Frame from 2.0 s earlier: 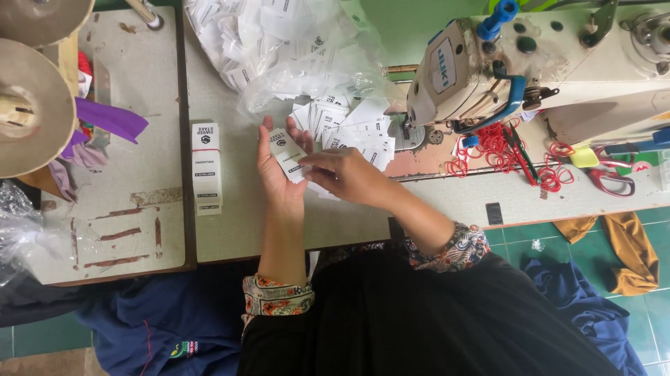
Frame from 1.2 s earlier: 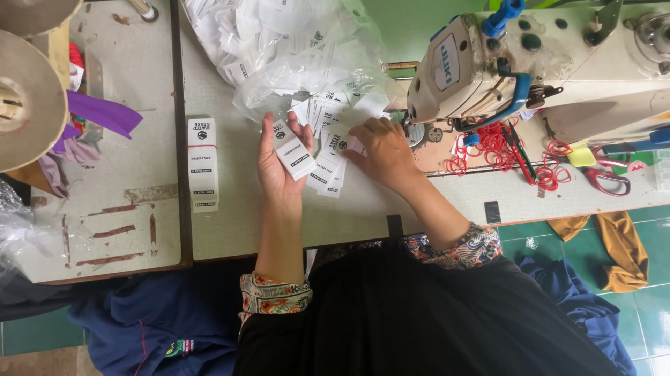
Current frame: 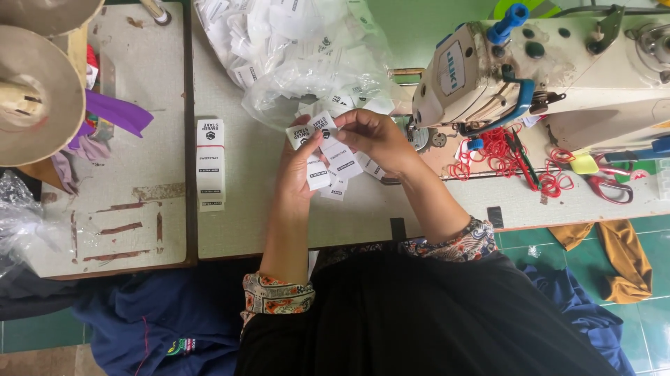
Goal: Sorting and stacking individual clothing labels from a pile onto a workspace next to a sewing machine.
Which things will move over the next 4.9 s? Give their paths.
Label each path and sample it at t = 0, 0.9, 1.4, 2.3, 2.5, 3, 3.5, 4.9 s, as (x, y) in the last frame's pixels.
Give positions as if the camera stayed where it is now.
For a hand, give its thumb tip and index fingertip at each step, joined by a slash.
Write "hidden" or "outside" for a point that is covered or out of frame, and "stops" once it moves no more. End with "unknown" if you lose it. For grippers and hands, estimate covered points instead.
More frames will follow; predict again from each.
white printed clothing label: (336, 146) (327, 146) (299, 152) hidden hidden hidden hidden hidden
left hand: (320, 133)/(306, 118) (307, 121)/(302, 111) (268, 123)/(281, 113) (286, 123)/(294, 117) (280, 122)/(290, 115) (281, 124)/(290, 115) stops
right hand: (338, 139)/(335, 126) (326, 147)/(322, 118) (306, 160)/(304, 133) (356, 156)/(365, 138) (358, 155)/(363, 139) (357, 158)/(362, 146) (358, 154)/(352, 135) (354, 146)/(337, 143)

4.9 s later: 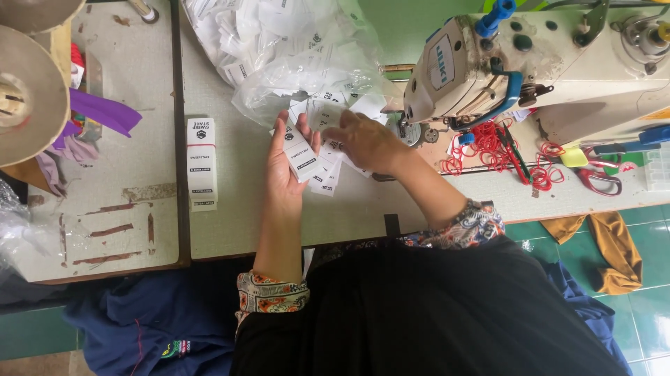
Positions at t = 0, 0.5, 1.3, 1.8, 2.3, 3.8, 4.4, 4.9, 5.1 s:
stack of white clothing labels: (298, 153) (298, 153) (310, 159) stops
white printed clothing label: (341, 148) (344, 153) (337, 144) (333, 142) (332, 145) (334, 144) (332, 146) (332, 141) (332, 133)
left hand: (278, 122)/(286, 112) (278, 122)/(286, 112) (328, 138)/(309, 122) (319, 132)/(307, 119) (318, 133)/(311, 119) (318, 135)/(311, 121) (318, 135)/(312, 121) (319, 135)/(313, 120) (301, 122)/(306, 112)
right hand: (347, 143)/(331, 140) (342, 141)/(326, 140) (333, 123)/(326, 115) (344, 139)/(334, 111) (345, 138)/(336, 124) (345, 135)/(342, 117) (337, 146)/(331, 129) (332, 151)/(332, 113) (335, 130)/(334, 92)

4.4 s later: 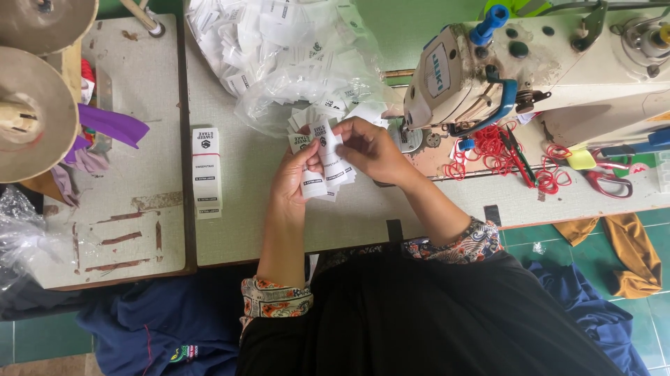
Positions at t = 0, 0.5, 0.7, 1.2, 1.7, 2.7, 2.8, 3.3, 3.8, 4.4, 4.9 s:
stack of white clothing labels: (309, 168) (310, 167) (306, 166) (296, 158) (298, 161) (301, 161) (301, 161) (306, 164) stops
white printed clothing label: (332, 153) (331, 148) (329, 141) (298, 157) hidden hidden hidden hidden hidden hidden hidden
white printed clothing label: hidden hidden hidden hidden hidden (352, 149) (349, 148) (324, 137) (336, 145) (335, 147) (342, 152)
left hand: (318, 142)/(313, 128) (319, 141)/(314, 127) (300, 130)/(305, 120) (267, 129)/(275, 116) (278, 131)/(276, 121) (283, 133)/(281, 122) (283, 132)/(281, 123) (311, 133)/(300, 120) (312, 128)/(306, 124) (317, 140)/(315, 137) (319, 142)/(321, 125)
right hand: (336, 153)/(329, 136) (331, 158)/(329, 121) (333, 138)/(330, 101) (309, 184)/(295, 142) (324, 166)/(311, 149) (362, 156)/(357, 144) (360, 150)/(355, 141) (330, 138)/(332, 133) (336, 141)/(336, 127) (338, 142)/(333, 135) (338, 149)/(335, 135)

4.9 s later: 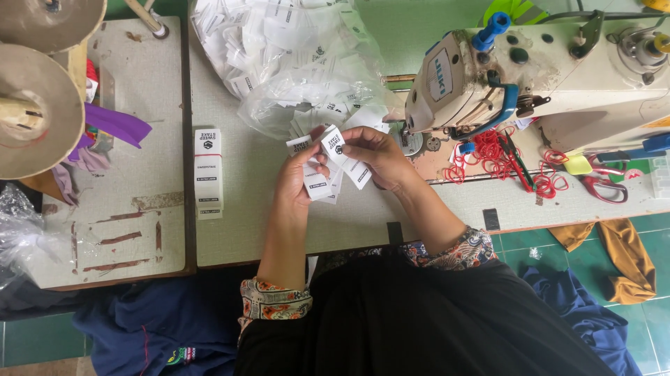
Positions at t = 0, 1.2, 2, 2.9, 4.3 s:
white printed clothing label: (344, 156) (321, 154) (302, 166) hidden hidden
left hand: (321, 145)/(324, 128) (270, 131)/(299, 120) (280, 134)/(284, 124) (286, 134)/(289, 124) (283, 133)/(290, 130)
right hand: (341, 152)/(338, 139) (325, 145)/(324, 142) (351, 161)/(356, 144) (352, 146)/(341, 138) (347, 152)/(359, 141)

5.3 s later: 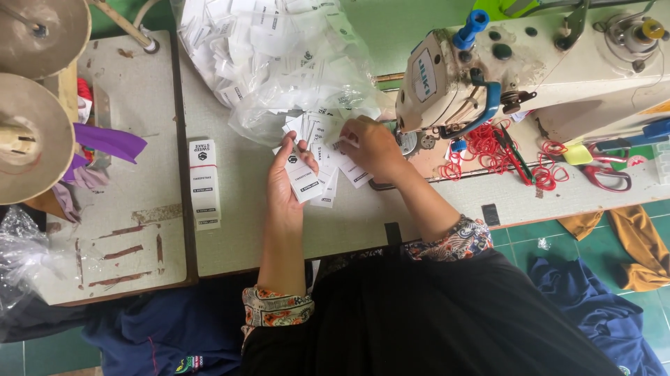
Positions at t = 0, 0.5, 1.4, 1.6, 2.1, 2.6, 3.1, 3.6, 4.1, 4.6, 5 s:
white printed clothing label: (350, 159) (302, 165) (297, 172) hidden hidden hidden hidden hidden hidden hidden hidden
white printed clothing label: hidden hidden (345, 151) (345, 152) (315, 173) (293, 166) hidden hidden hidden hidden hidden
white printed clothing label: hidden hidden hidden hidden hidden (356, 151) (356, 151) (356, 151) (357, 152) (338, 142) (335, 151)
left hand: (290, 141)/(294, 134) (273, 138)/(299, 133) (261, 142)/(284, 136) (262, 141)/(285, 136) (265, 138)/(294, 130) (251, 142)/(270, 131) (281, 141)/(283, 132) (274, 141)/(276, 130) stops
right hand: (345, 149)/(344, 138) (296, 145)/(296, 144) (338, 153)/(351, 137) (338, 152)/(346, 142) (304, 163)/(299, 142) (308, 206)/(298, 152) (344, 180)/(332, 155) (369, 162)/(368, 145) (375, 156)/(370, 143) (358, 140)/(354, 134) (355, 143)/(358, 143)

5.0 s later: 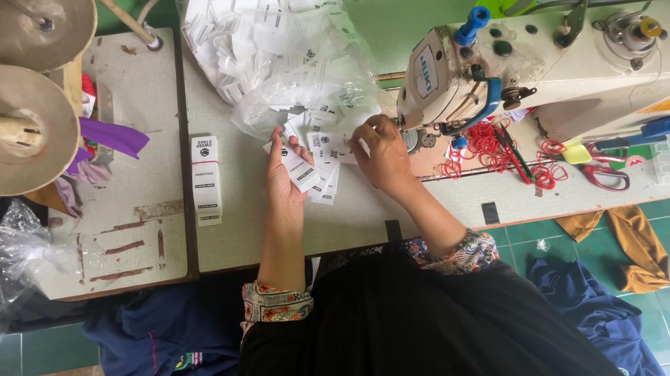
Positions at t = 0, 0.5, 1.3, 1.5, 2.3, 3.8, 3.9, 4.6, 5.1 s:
white printed clothing label: (335, 146) (286, 157) (290, 164) hidden hidden hidden hidden hidden hidden
white printed clothing label: hidden hidden hidden (354, 145) (354, 143) (296, 165) hidden hidden hidden
white printed clothing label: hidden hidden hidden hidden hidden (347, 150) (347, 150) (294, 158) (295, 165)
left hand: (275, 134)/(279, 128) (242, 145)/(272, 126) (265, 139)/(268, 123) (272, 140)/(271, 127) (273, 138)/(277, 129) (281, 138)/(276, 129) (284, 138)/(279, 129) (263, 137)/(278, 130) (265, 134)/(277, 131)
right hand: (356, 139)/(358, 139) (301, 160)/(297, 154) (322, 160)/(326, 143) (351, 152)/(356, 130) (354, 151)/(358, 133) (339, 152)/(333, 137) (349, 151)/(346, 134) (309, 156)/(308, 158) (360, 150)/(357, 136)

